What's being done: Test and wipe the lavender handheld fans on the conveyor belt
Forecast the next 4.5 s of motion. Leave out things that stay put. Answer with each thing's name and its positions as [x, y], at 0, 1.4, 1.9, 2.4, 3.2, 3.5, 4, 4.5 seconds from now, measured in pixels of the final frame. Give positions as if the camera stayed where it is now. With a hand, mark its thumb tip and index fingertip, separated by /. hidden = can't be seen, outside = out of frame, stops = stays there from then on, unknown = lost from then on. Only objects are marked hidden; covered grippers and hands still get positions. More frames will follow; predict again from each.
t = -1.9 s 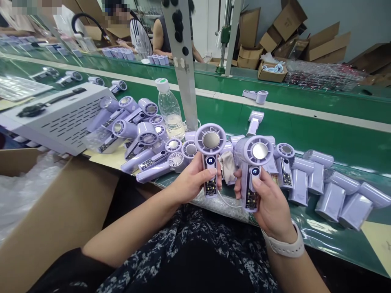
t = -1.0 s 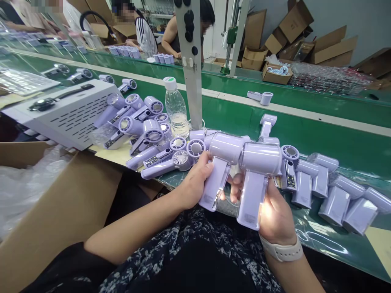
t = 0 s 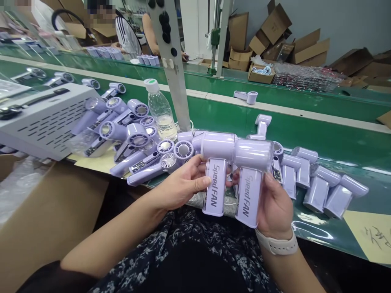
lavender handheld fan: [217, 169] [212, 191] [287, 189] outside hidden hidden hidden hidden
lavender handheld fan: [252, 177] [251, 180] [343, 183] outside hidden hidden hidden hidden
lavender handheld fan: [184, 151] [184, 151] [186, 160] [158, 137] [180, 151] [183, 145] [199, 146] [191, 156]
lavender handheld fan: [263, 125] [263, 125] [263, 125] [229, 140] [202, 152] [206, 141] [216, 142] [214, 148]
white charging cable: [222, 201] [222, 201] [222, 201] [222, 201] [209, 189] [214, 192] [220, 187] [221, 187]
left hand: [215, 179]/[219, 159] [236, 221]/[208, 160] [187, 157]/[180, 134] [171, 147]/[158, 126] [165, 143]/[192, 150] [160, 136]/[197, 148] [176, 139]/[211, 151] [169, 153]/[205, 162]
right hand: [263, 171]/[253, 162] [252, 212]/[256, 153] unknown

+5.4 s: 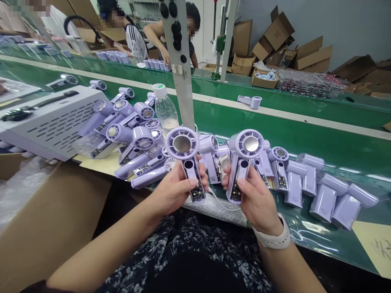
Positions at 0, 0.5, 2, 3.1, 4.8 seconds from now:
lavender handheld fan: [186, 160] [203, 165] [201, 167] [212, 175] [165, 201]
lavender handheld fan: [243, 161] [241, 171] [240, 174] [250, 188] hidden
left hand: [200, 181]/[201, 159] [213, 186]/[212, 166] [206, 177]/[207, 170] [218, 178]/[222, 178] [181, 153]/[184, 148]
right hand: [237, 175]/[232, 167] [234, 185]/[231, 175] [237, 181]/[231, 178] [255, 178]/[241, 184] unknown

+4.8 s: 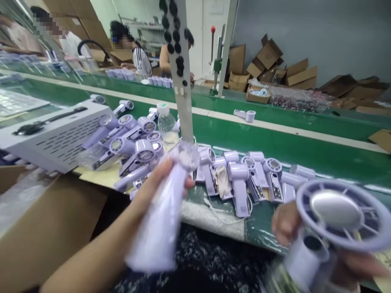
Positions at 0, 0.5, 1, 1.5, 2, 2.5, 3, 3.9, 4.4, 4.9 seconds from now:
lavender handheld fan: [165, 208] [219, 186] outside outside hidden hidden hidden hidden hidden hidden
lavender handheld fan: hidden [254, 208] outside outside hidden hidden hidden hidden hidden hidden
lavender handheld fan: [206, 165] [206, 165] [203, 154] [209, 161] [181, 190] [204, 162] [203, 164] [182, 162] [190, 170] [202, 173]
lavender handheld fan: [347, 209] [347, 209] [347, 209] [282, 202] [200, 193] [220, 158] [220, 158] [196, 155] [233, 171] [233, 176]
white charging cable: [223, 220] [223, 220] [223, 220] [223, 220] [213, 189] [220, 206] [221, 207] [243, 200] stops
left hand: [181, 162]/[184, 157] [253, 210]/[247, 161] [202, 155]/[203, 138] [209, 148]/[223, 153] [167, 177]/[192, 180] [183, 149]/[212, 165] [184, 158]/[212, 170] [178, 164]/[194, 163] [202, 188]/[202, 170] [209, 191]/[208, 178]

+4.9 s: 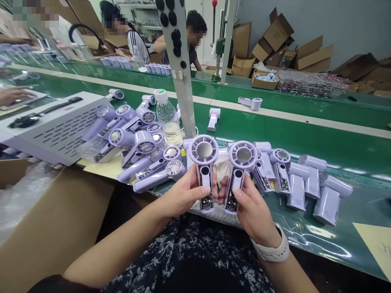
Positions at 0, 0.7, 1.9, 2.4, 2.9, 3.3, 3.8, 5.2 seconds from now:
lavender handheld fan: [205, 169] [200, 167] [194, 167] [189, 167] [170, 181] [165, 184] [186, 196] [209, 169]
lavender handheld fan: [238, 173] [242, 179] [238, 176] [233, 177] [192, 178] [190, 183] [211, 195] [240, 175]
left hand: [213, 189]/[212, 175] [208, 178]/[207, 172] [205, 185]/[205, 171] [198, 186]/[199, 176] [152, 168]/[182, 181] [154, 186]/[178, 188] [190, 226]/[196, 201] [212, 167]/[222, 161]
right hand: [232, 187]/[229, 174] [238, 186]/[231, 184] [236, 180]/[233, 171] [229, 180]/[227, 167] [208, 172]/[209, 163] [222, 158]/[219, 162] [220, 170]/[217, 154] [245, 181]/[238, 169]

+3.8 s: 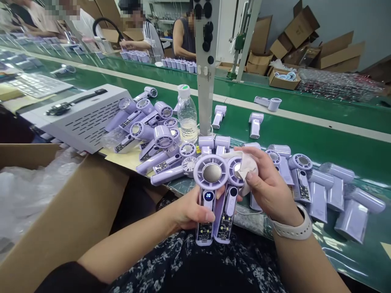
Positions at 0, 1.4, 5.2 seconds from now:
lavender handheld fan: [208, 194] [231, 169] hidden
lavender handheld fan: [231, 195] [262, 178] hidden
lavender handheld fan: [255, 124] [255, 124] [267, 119]
lavender handheld fan: [219, 116] [219, 116] [254, 124]
white wiping cloth: [247, 168] hidden [238, 154]
left hand: [216, 225]/[217, 200] [236, 167]/[244, 162] unknown
right hand: [244, 171]/[241, 154] [269, 185]/[259, 171] [249, 128]/[254, 128]

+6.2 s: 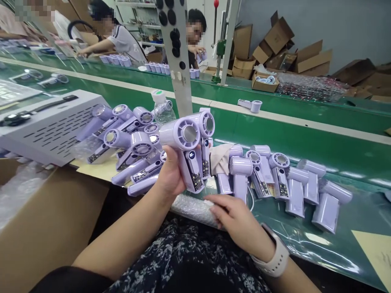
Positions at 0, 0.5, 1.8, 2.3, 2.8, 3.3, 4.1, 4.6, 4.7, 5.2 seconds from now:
lavender handheld fan: [205, 140] [227, 148] [197, 148] [192, 153] [198, 175] [155, 194] [140, 161] [128, 169] [120, 173] [64, 210]
lavender handheld fan: [188, 151] [207, 155] [177, 160] [173, 165] [171, 177] [121, 206] [107, 177] [95, 189] [86, 194] [2, 241]
white charging cable: [211, 203] [222, 203] [211, 193] [208, 192] [239, 198] stops
white wiping cloth: [220, 159] [220, 159] [220, 159] [220, 159] [224, 165] [219, 161] [210, 152] [210, 152] [210, 152] hidden
clear plastic bottle: [163, 109] [163, 109] [163, 109] [163, 109] [163, 109] [163, 109] [192, 225] [199, 220] [192, 213] [159, 115]
left hand: [165, 142]/[197, 149] [187, 139]/[217, 160] [151, 152]/[193, 167] [150, 159]/[189, 167] [150, 159]/[185, 186] [84, 192]/[141, 216] [49, 165]/[127, 170] [30, 181]/[115, 178] [13, 190]/[109, 183] outside/[53, 234]
right hand: [207, 204]/[199, 200] [216, 199]/[223, 216] [209, 187]/[211, 205] [205, 189]/[206, 204] [219, 157]/[219, 164] [178, 139]/[183, 117] [206, 179]/[188, 193] [209, 180]/[193, 192] [204, 169]/[191, 181] [152, 125]/[165, 113]

